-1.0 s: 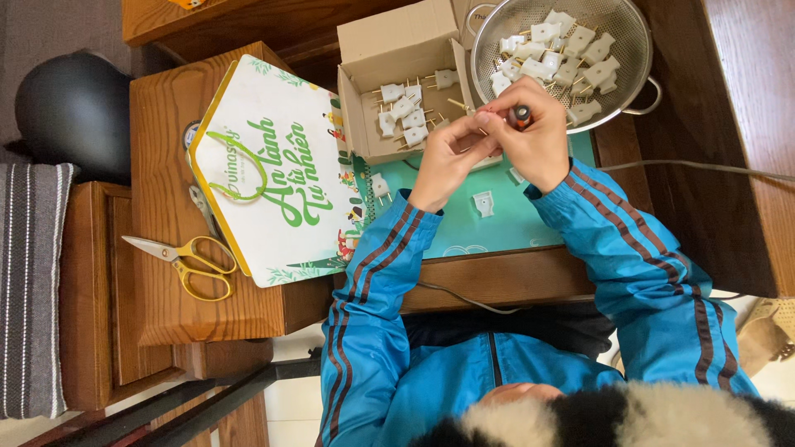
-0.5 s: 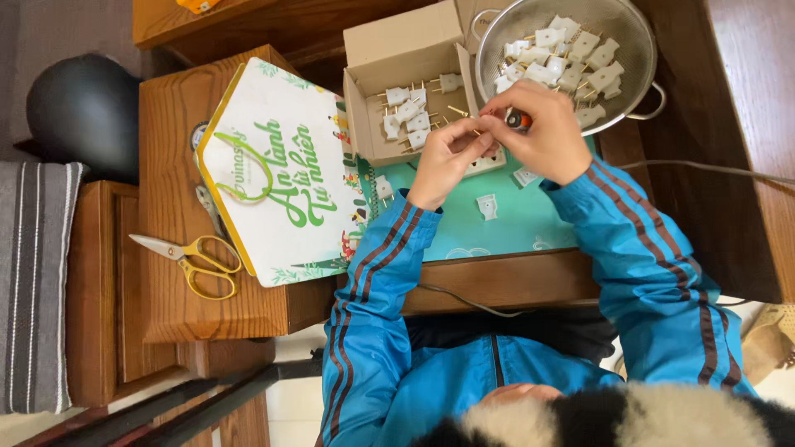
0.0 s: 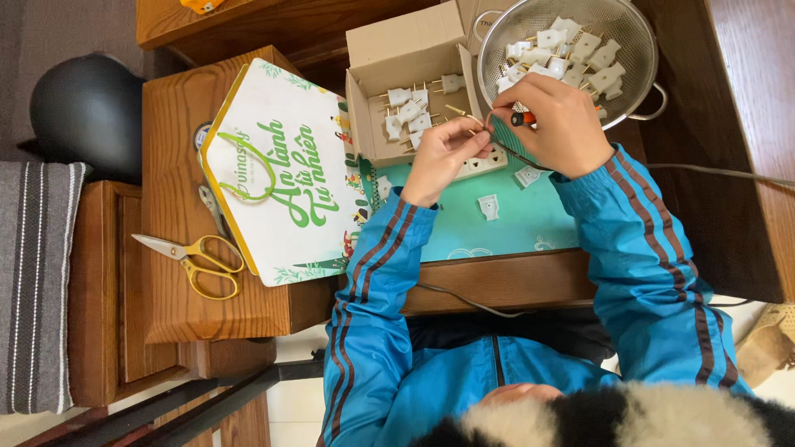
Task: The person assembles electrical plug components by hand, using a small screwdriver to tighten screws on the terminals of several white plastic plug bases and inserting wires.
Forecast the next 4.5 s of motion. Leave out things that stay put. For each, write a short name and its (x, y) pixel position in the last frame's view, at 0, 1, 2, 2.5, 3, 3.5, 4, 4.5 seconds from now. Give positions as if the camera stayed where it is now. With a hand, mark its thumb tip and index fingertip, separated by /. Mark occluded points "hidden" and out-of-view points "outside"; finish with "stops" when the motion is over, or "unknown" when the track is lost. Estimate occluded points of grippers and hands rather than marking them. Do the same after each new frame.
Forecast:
small orange and black screwdriver: (527, 119) (556, 116) (541, 122) (547, 118) (543, 120) (532, 127) (551, 118) (546, 120)
dark electrical cord: (512, 151) (509, 157) (496, 143) (500, 151) (497, 149) (489, 143) (501, 154) (494, 148)
left hand: (488, 138)/(491, 136) (483, 136)/(487, 136) (480, 127)/(482, 122) (479, 132)/(482, 126) (478, 132)/(481, 132) (476, 127)/(481, 120) stops
right hand: (507, 110)/(503, 111) (513, 127)/(496, 122) (496, 121)/(496, 121) (492, 120)/(499, 126) (498, 113)/(489, 120) (485, 113)/(496, 120) stops

